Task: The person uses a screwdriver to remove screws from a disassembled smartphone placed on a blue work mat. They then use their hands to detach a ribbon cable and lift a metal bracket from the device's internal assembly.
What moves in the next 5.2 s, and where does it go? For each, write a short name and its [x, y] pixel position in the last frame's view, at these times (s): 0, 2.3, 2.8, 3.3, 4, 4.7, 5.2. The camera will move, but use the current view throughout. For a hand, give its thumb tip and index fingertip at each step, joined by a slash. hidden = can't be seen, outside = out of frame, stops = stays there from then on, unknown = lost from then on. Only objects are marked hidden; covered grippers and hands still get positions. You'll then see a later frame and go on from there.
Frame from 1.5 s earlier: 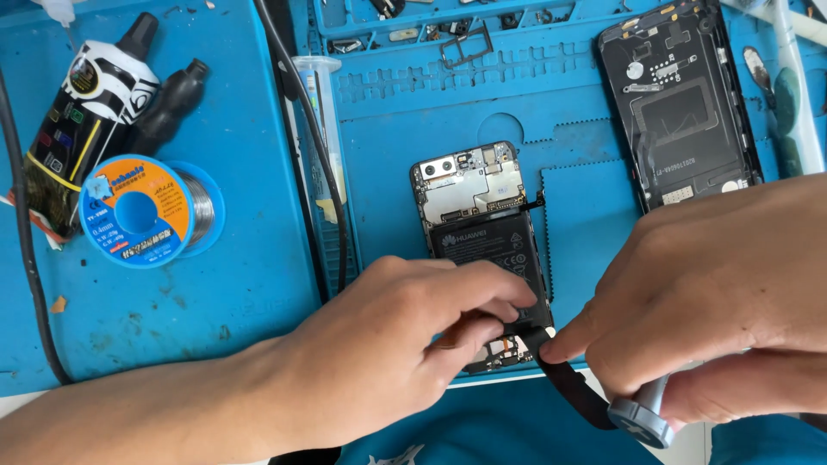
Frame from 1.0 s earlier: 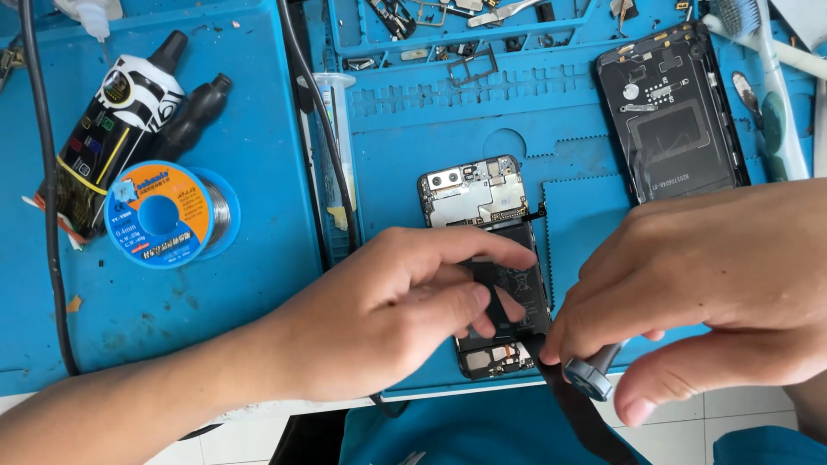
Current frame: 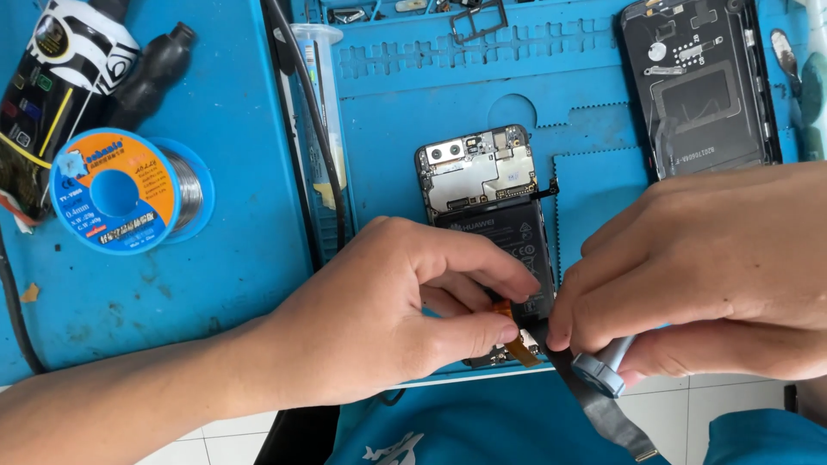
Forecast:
grey precision screwdriver: [612, 354] [646, 232] [647, 112] [603, 77] [554, 109] [724, 23] [675, 35]
opened Huawei smartphone: [488, 245] [488, 245] [484, 231] [488, 196] [477, 224] stops
wide black ribbon cable with white arrow: [594, 398] [586, 297] [518, 249] hidden hidden [521, 265] [521, 265]
narrow orange-backed ribbon cable: [514, 338] [491, 306] [484, 278] [486, 295] [488, 316] [495, 279] [495, 279]
left hand: [518, 331]/[548, 298] [499, 306]/[529, 302] [493, 240]/[508, 174] [553, 366]/[584, 290] [501, 333]/[563, 331] [531, 275]/[450, 144] [379, 215]/[454, 72]
right hand: [615, 377]/[593, 371] [744, 194]/[695, 183] [573, 173]/[553, 132] [584, 97]/[568, 45] [523, 136]/[516, 99] [680, 86]/outside [639, 84]/outside

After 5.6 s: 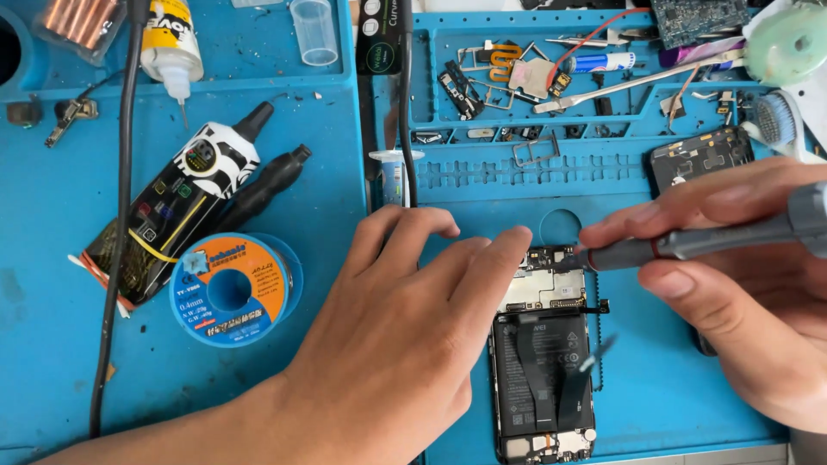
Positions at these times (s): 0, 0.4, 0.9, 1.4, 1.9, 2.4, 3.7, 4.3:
grey precision screwdriver: [685, 244] [678, 251] [672, 255] [665, 285] [633, 295] [662, 288] [631, 303] [632, 300]
left hand: [450, 312]/[516, 242] [490, 297]/[507, 277] [488, 302]/[513, 276] [496, 309]/[516, 274] [499, 312]/[515, 275] [496, 301]/[521, 276] [482, 300]/[520, 268] [481, 297]/[515, 266]
right hand: [664, 268]/[716, 216] [652, 276]/[708, 227] [647, 284]/[706, 234] [612, 306]/[696, 269] [602, 329]/[629, 254] [609, 321]/[716, 301] [656, 307]/[658, 326] [612, 350]/[637, 296]

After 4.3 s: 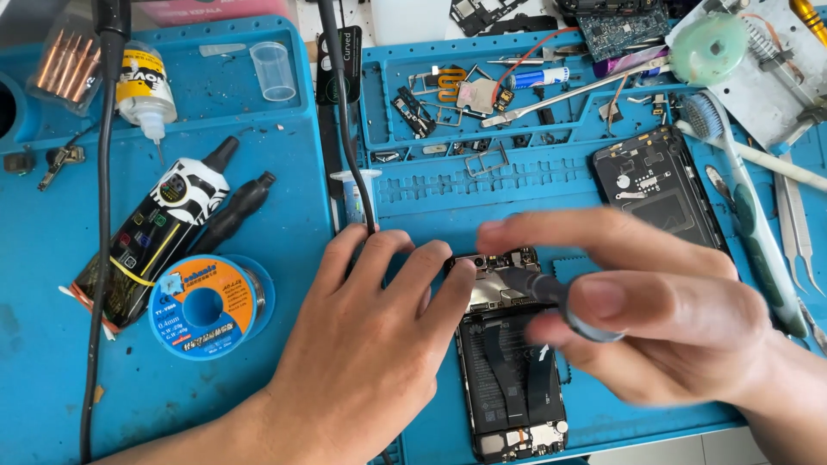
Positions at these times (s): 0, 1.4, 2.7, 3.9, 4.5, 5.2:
grey precision screwdriver: [553, 292] [639, 223] [667, 198] [665, 202] [657, 181] [634, 178]
small metal bracket: hidden [468, 316] [468, 316] [468, 316] [487, 321] [471, 319]
left hand: [435, 301]/[463, 270] [431, 314]/[474, 272] [410, 291]/[464, 279] [439, 280]/[442, 301] [477, 338]/[482, 315] [465, 329]/[483, 311]
right hand: [544, 340]/[550, 287] [596, 270]/[745, 132] [616, 232]/[633, 184] [609, 238]/[636, 193] [642, 221]/[660, 91] [625, 211]/[725, 37]

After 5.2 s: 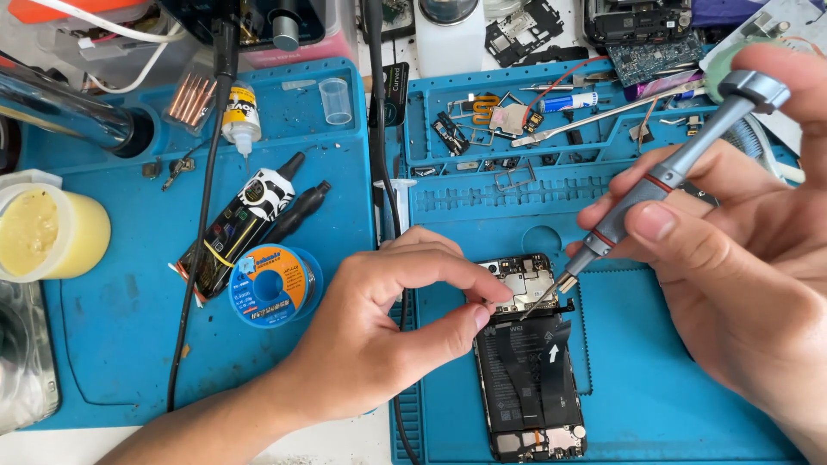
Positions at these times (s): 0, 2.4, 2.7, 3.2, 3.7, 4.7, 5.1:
grey precision screwdriver: [655, 185] outside outside outside [729, 151] [712, 156] [715, 157]
small metal bracket: [498, 305] [707, 208] [701, 212] [701, 212] hidden hidden hidden
left hand: [491, 312]/[507, 296] [717, 217]/[752, 195] [693, 218]/[750, 200] [527, 245]/[544, 230] [483, 281]/[517, 284] outside outside
right hand: [645, 215]/[738, 59] outside outside outside [701, 175]/[821, 23] [690, 190]/outside [696, 193]/outside

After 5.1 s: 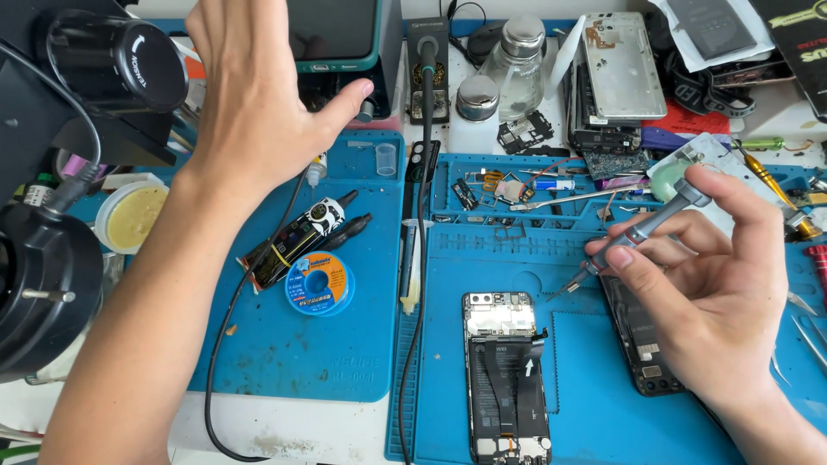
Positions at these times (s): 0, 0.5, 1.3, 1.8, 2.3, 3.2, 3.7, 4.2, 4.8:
grey precision screwdriver: [631, 236] [631, 235] [632, 238] [630, 237] [631, 236] [631, 233] [634, 244] [622, 248] [589, 254]
wide black ribbon cable with white arrow: [527, 384] [527, 384] [527, 384] [527, 384] [527, 384] [527, 384] [527, 384] outside [538, 448]
narrow orange-backed ribbon cable: [498, 391] [498, 391] [498, 391] [498, 391] [498, 391] [498, 391] [498, 391] [498, 406] [499, 424]
left hand: [366, 79]/outside [379, 72]/[318, 10] [372, 68]/[334, 6] [372, 68]/[330, 7] [369, 69]/outside [409, 89]/outside [506, 337]/[498, 305] [536, 444]/[549, 428] [512, 464]/[548, 462]
right hand: [621, 260]/[687, 181] [623, 257]/[692, 179] [623, 261]/[691, 180] [621, 261]/[692, 182] [620, 261]/[693, 180] [622, 256]/[693, 177] [617, 265]/[696, 188] [605, 269]/[680, 190] [580, 282]/[623, 196]

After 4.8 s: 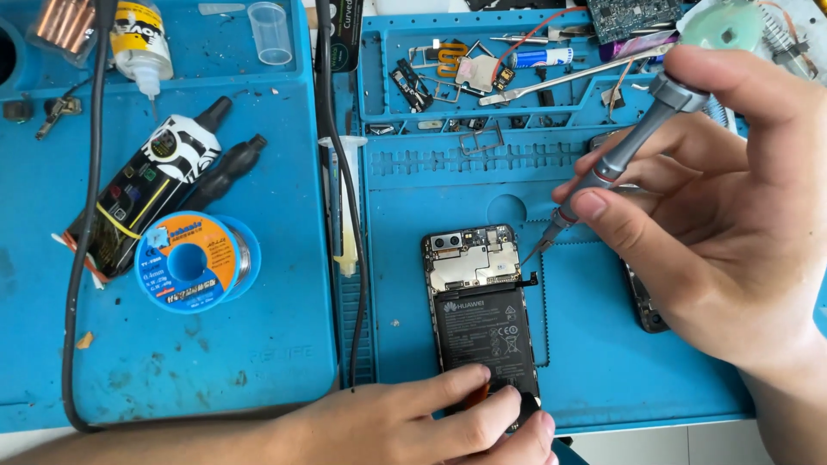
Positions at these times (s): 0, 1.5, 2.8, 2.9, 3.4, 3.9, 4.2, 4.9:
grey precision screwdriver: [607, 168] [567, 277] [558, 305] [556, 304] [555, 289] [594, 242] [593, 243] [601, 245]
wide black ribbon cable with white arrow: [527, 407] [519, 401] [520, 399] [520, 399] [520, 398] [540, 420] [545, 417] [532, 403]
narrow orange-backed ribbon cable: [481, 391] [476, 386] [475, 384] [475, 384] [474, 384] [464, 375] [466, 382] [469, 399]
left hand: [502, 454]/[543, 438] [503, 445]/[523, 422] [513, 449]/[528, 426] [514, 447]/[527, 426] [514, 458]/[528, 430] [527, 459]/[545, 437] [529, 447]/[547, 427] [523, 429]/[538, 411]
right hand: [588, 209]/[678, 62] [563, 289]/[544, 257] [554, 301]/[567, 293] [558, 299]/[569, 289] [554, 295]/[540, 279] [569, 252]/[538, 240] [554, 260]/[557, 261] [537, 285]/[520, 252]

